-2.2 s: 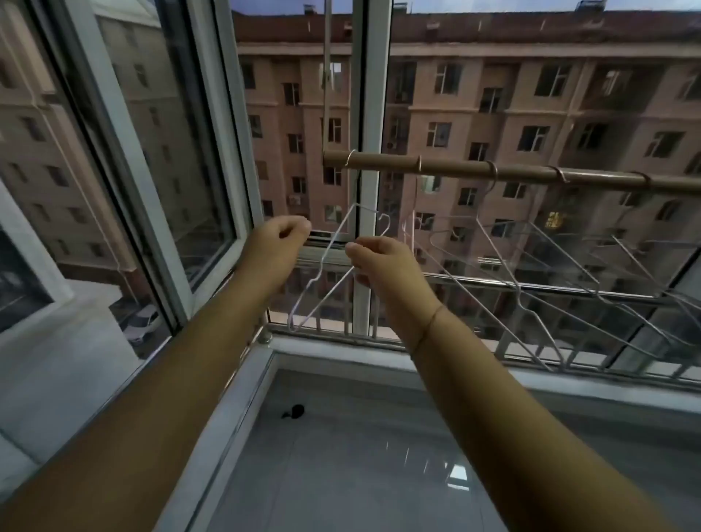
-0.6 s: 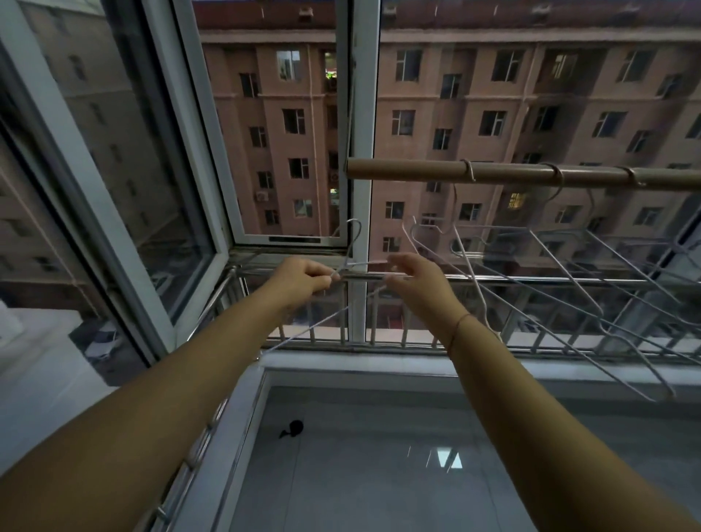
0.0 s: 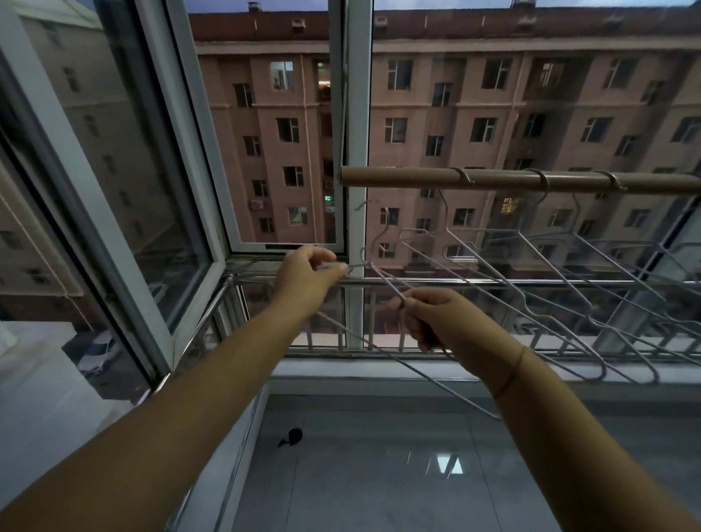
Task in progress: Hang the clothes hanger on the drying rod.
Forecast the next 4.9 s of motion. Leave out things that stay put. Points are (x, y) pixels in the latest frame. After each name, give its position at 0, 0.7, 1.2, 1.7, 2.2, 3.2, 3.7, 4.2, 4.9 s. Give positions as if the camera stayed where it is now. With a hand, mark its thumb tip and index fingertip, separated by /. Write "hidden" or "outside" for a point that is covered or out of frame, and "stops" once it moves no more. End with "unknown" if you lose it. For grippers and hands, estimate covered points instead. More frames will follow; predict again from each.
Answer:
lavender wire hanger: (383, 318) (389, 292) (382, 292) (354, 291) stops
pale pink wire hanger: (466, 280) (466, 280) (466, 280) (456, 278) (441, 307) (505, 397) (536, 366) (491, 310) (485, 287)
left hand: (345, 260)/(339, 256) (390, 236)/(390, 239) (407, 207)/(398, 194) (464, 235)/(471, 240) (440, 273)/(447, 273) (472, 364)/(497, 371) (522, 294)/(517, 301) (476, 225)/(478, 232) (489, 202)/(474, 194)
right hand: (404, 299)/(386, 312) (380, 247)/(368, 256) (487, 232)/(481, 227) (474, 264)/(463, 270) (457, 280)/(447, 291) (531, 369)/(527, 378) (531, 316)/(511, 318) (479, 236)/(464, 239) (545, 243)/(535, 236)

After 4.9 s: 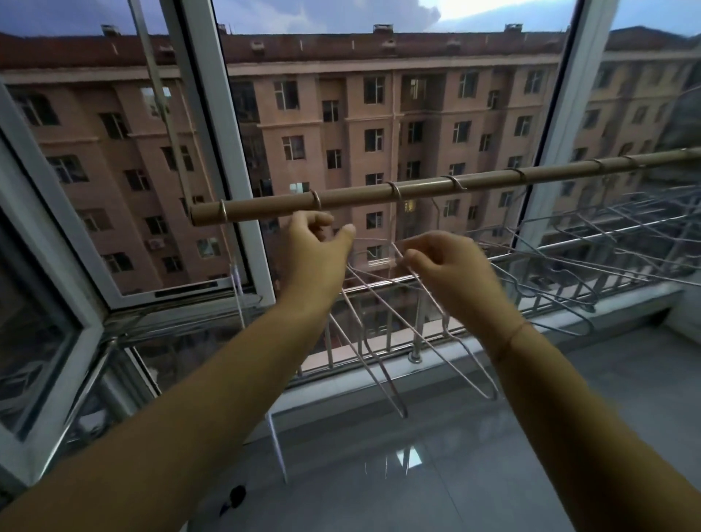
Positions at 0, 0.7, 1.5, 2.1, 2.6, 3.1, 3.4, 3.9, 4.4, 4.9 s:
pale teal wire hanger: (504, 280) (511, 283) (466, 308) (516, 339) (548, 326) (524, 309) (514, 284) (487, 292) (521, 271) (521, 271)
lilac pink wire hanger: hidden hidden hidden hidden hidden hidden hidden hidden (679, 233) (663, 247)
left hand: (348, 219)/(334, 213) (467, 249)/(481, 249) (453, 290)/(468, 282) (461, 324)/(470, 318) (508, 267)/(511, 272) (486, 231)/(486, 238) (476, 212)/(478, 219) (457, 221)/(438, 230) (621, 179)/(616, 172) (632, 224)/(645, 222)
right hand: (406, 249)/(398, 243) (504, 272)/(498, 278) (485, 269)/(475, 273) (513, 313)/(517, 327) (516, 277)/(509, 291) (489, 236)/(474, 249) (480, 215)/(466, 226) (474, 234)/(467, 246) (643, 203)/(634, 199) (658, 233)/(659, 245)

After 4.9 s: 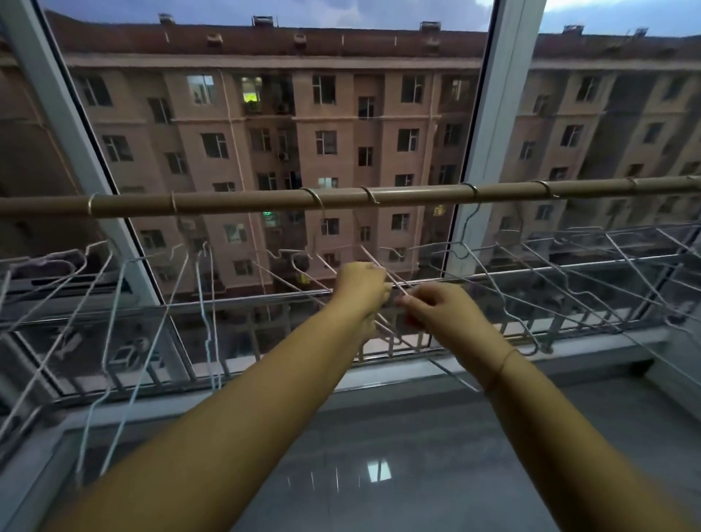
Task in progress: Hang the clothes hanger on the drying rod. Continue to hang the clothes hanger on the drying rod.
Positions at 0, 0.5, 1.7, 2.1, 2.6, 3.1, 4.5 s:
lilac pink wire hanger: (394, 313) (394, 309) (412, 376) (454, 360) (436, 315) (407, 305) (497, 281)
pale blue wire hanger: hidden hidden (556, 273) (556, 273) (556, 273) (556, 273) (574, 260)
left hand: (379, 276)/(395, 276) (378, 270)/(386, 272) (392, 327)/(382, 326) (436, 293)/(442, 304) (410, 235)/(418, 243) (388, 243)/(391, 253) (524, 226)/(518, 229)
right hand: (398, 292)/(394, 308) (378, 291)/(376, 303) (421, 345)/(420, 357) (435, 306)/(423, 313) (419, 254)/(405, 266) (398, 269)/(388, 276) (548, 249)/(542, 256)

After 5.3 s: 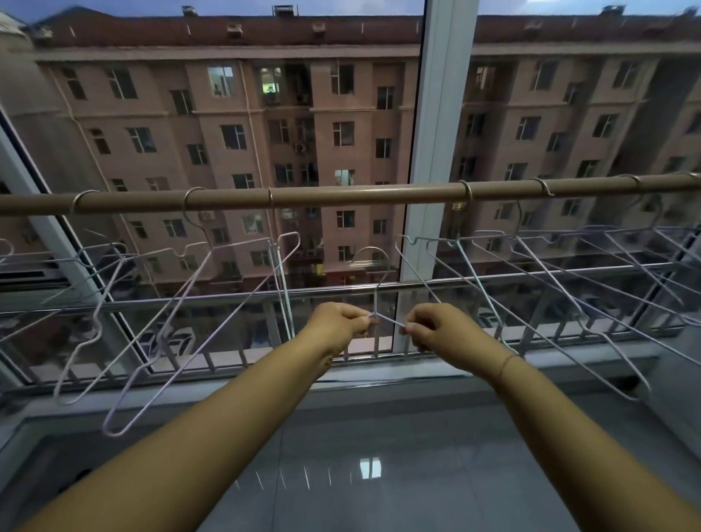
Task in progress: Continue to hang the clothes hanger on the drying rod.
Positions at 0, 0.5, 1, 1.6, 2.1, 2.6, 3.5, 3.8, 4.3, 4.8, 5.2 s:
pale blue wire hanger: (378, 346) (423, 326) (404, 314) (372, 305) stops
light pink wire hanger: (564, 302) (564, 302) (564, 302) (564, 302) (618, 296) (586, 319) (597, 361) (652, 361) (649, 308) (589, 310) outside
left hand: (369, 317)/(378, 316) (423, 284)/(434, 294) (397, 265)/(413, 277) (485, 249)/(482, 239) (552, 256)/(561, 254) (529, 280)/(545, 278) (528, 325)/(528, 319) (599, 305)/(608, 315) (578, 229)/(579, 235) (545, 239)/(524, 244) (659, 212)/(636, 198)
right hand: (404, 321)/(402, 334) (421, 291)/(413, 300) (400, 291)/(386, 280) (566, 253)/(557, 237) (586, 294)/(573, 299) (574, 278)/(555, 282) (582, 333)/(583, 348) (605, 322)/(593, 328) (599, 239)/(576, 237) (564, 254)/(543, 255) (664, 234)/(656, 222)

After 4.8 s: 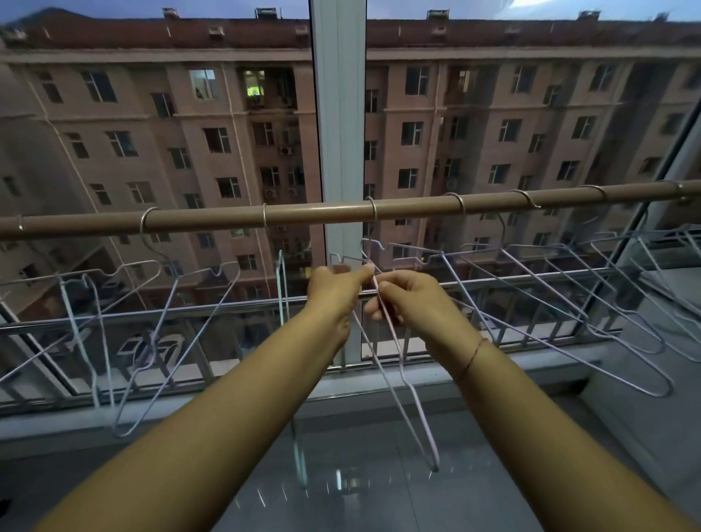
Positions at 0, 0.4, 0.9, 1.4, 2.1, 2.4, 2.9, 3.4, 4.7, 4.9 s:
light pink wire hanger: (392, 346) (426, 337) stops
mauve wire hanger: (559, 313) (559, 313) (578, 317) (582, 312) (519, 372) (499, 401) (543, 401) (614, 377) (588, 315) (588, 315)
left hand: (372, 263)/(362, 266) (440, 240)/(421, 224) (535, 279)/(550, 276) (519, 260)/(535, 262) (507, 334)/(511, 324) (496, 371)/(505, 361) (514, 364)/(499, 360) (576, 325)/(582, 330) (634, 236)/(620, 221) (674, 238)/(649, 227)
right hand: (381, 281)/(364, 282) (463, 261)/(456, 248) (558, 298)/(547, 307) (556, 283)/(544, 293) (526, 312)/(515, 308) (512, 346)/(492, 335) (546, 372)/(548, 381) (608, 372)/(593, 380) (686, 260)/(676, 250) (679, 275)/(677, 260)

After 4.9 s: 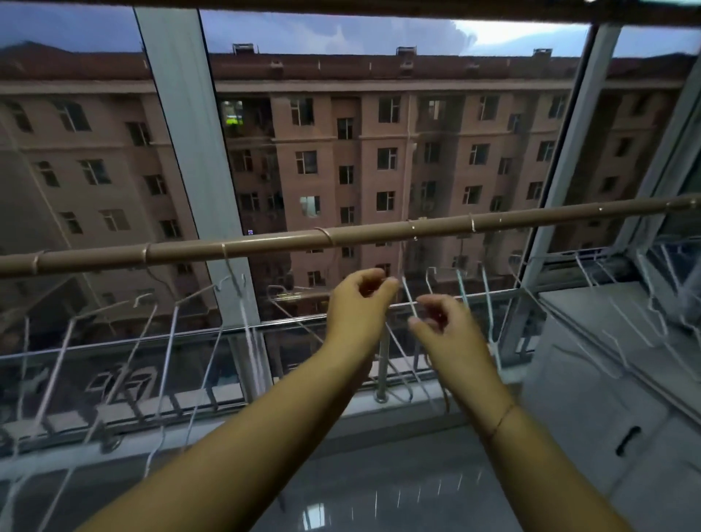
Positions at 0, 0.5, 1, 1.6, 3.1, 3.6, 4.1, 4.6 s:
pale lilac wire hanger: (414, 335) (435, 328) (402, 359) (431, 399) (422, 341) (427, 319) stops
mint green wire hanger: (466, 313) (466, 313) (466, 313) (466, 313) (466, 313) (466, 313) (477, 321) (458, 369)
left hand: (392, 277)/(386, 264) (416, 275)/(419, 272) (400, 340)/(410, 335) (402, 365)/(417, 364) (402, 293)/(387, 290) (504, 270)/(488, 267) (478, 281)/(486, 280) (456, 320)/(472, 324)
right hand: (410, 314)/(414, 297) (425, 303)/(418, 305) (428, 330)/(416, 316) (459, 370)/(449, 377) (436, 321)/(423, 305) (552, 287)/(540, 272) (519, 318)/(509, 320) (488, 321)/(476, 330)

